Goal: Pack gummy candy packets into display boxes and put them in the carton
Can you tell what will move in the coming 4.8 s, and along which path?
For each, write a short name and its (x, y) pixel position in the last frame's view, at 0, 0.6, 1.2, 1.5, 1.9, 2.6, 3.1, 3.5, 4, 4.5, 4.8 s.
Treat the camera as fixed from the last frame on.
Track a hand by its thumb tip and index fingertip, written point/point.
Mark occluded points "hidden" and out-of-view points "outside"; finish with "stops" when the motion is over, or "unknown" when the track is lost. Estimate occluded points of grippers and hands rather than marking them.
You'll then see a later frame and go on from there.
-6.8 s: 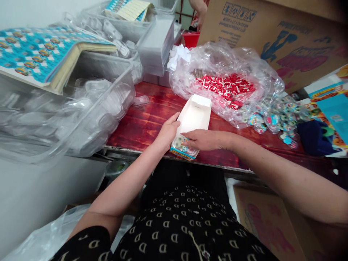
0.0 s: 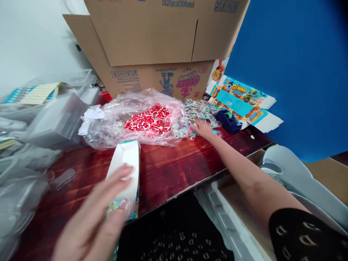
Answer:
stack of gummy candy packets: hidden (181, 163) (183, 171) (182, 167) (181, 173) (180, 174) (183, 174) (183, 174) (183, 175) (179, 175) (179, 176)
left hand: (121, 213)/(129, 180) (182, 171)/(175, 153) (182, 173)/(180, 172) (180, 176)/(176, 166) (176, 177)/(176, 174) (175, 176)/(175, 167) (176, 178)/(179, 172) (177, 179)/(179, 172) (177, 179)/(179, 172) (175, 179)/(175, 166) (177, 180)/(179, 167)
right hand: (191, 126)/(192, 123) (182, 157)/(182, 155) (185, 171)/(184, 163) (182, 173)/(177, 167) (188, 159)/(185, 156) (185, 170)/(180, 168) (199, 152)/(197, 147) (204, 149)/(203, 143) (194, 158)/(183, 152) (179, 168)/(178, 171) (177, 171)/(179, 175)

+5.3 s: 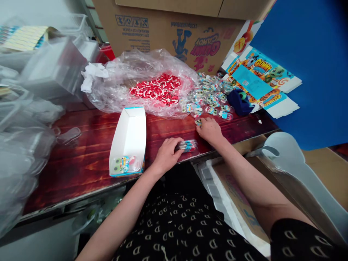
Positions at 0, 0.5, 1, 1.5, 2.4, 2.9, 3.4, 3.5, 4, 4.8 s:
clear gummy packet with blue label: (198, 123) (188, 141) (218, 136) (259, 124) stops
clear gummy packet with blue label: hidden hidden hidden hidden (193, 132) (190, 131) (185, 132) (187, 131) (186, 136) hidden
right hand: (197, 127)/(201, 122) (189, 136)/(183, 139) (215, 117)/(212, 114) (216, 120)/(212, 119) (195, 133)/(191, 127) (194, 129)/(191, 127) (188, 133)/(188, 129) (188, 132)/(188, 125) (192, 136)/(193, 131) (192, 148)/(187, 139)

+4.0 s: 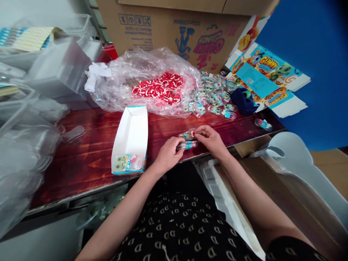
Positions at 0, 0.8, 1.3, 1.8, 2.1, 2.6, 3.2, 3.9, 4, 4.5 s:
clear gummy packet with blue label: hidden hidden hidden hidden hidden (208, 115) (208, 115) (206, 115) (207, 116) (200, 123)
left hand: (182, 148)/(185, 143) (184, 149)/(187, 136) (182, 148)/(186, 139) (182, 148)/(186, 139) (183, 148)/(186, 139) (183, 149)/(186, 137) (183, 149)/(183, 132) (183, 149)/(186, 136) stops
right hand: (194, 135)/(195, 130) (194, 147)/(189, 138) (198, 128)/(193, 123) (198, 115)/(198, 113) (211, 113)/(207, 112) (198, 134)/(195, 129) (198, 140)/(194, 136) (206, 120)/(207, 113) (206, 121)/(206, 114) (204, 123)/(200, 121)

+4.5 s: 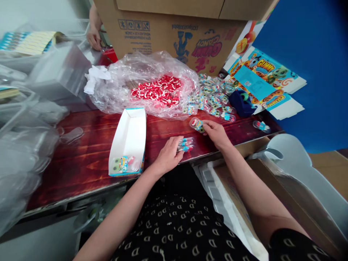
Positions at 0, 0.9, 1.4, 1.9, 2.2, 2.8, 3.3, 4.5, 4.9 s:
clear gummy packet with blue label: (197, 125) (184, 135) (189, 128) (188, 133) hidden hidden hidden hidden hidden
right hand: (202, 125)/(199, 123) (181, 138)/(179, 139) (189, 127)/(186, 119) (192, 133)/(192, 128) (194, 137)/(188, 129) (204, 134)/(193, 126) (222, 119)/(225, 113) (186, 136)/(180, 135) (192, 134)/(187, 132)

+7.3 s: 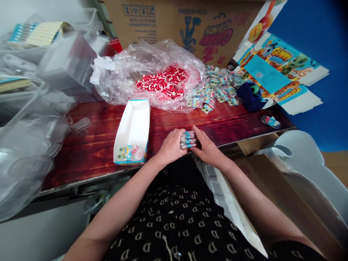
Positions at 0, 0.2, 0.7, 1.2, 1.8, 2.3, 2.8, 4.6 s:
white and blue open display box: (133, 132) (133, 132) (133, 132) (133, 132) (128, 137) (133, 135) (132, 135) (128, 134)
stack of gummy candy packets: (188, 140) (190, 143) (189, 171) (155, 164) (118, 128) (130, 138) (127, 141) (130, 137)
left hand: (186, 148)/(187, 133) (187, 149)/(190, 136) (178, 167)/(194, 165) (142, 151)/(154, 135) (104, 128)/(102, 107) (127, 164)/(130, 158) (129, 163)/(131, 159) (185, 142)/(190, 142)
right hand: (191, 148)/(191, 126) (200, 137)/(195, 123) (195, 168)/(181, 162) (160, 172)/(149, 154) (120, 136)/(117, 123) (127, 146)/(130, 141) (127, 148)/(128, 148) (196, 95)/(196, 91)

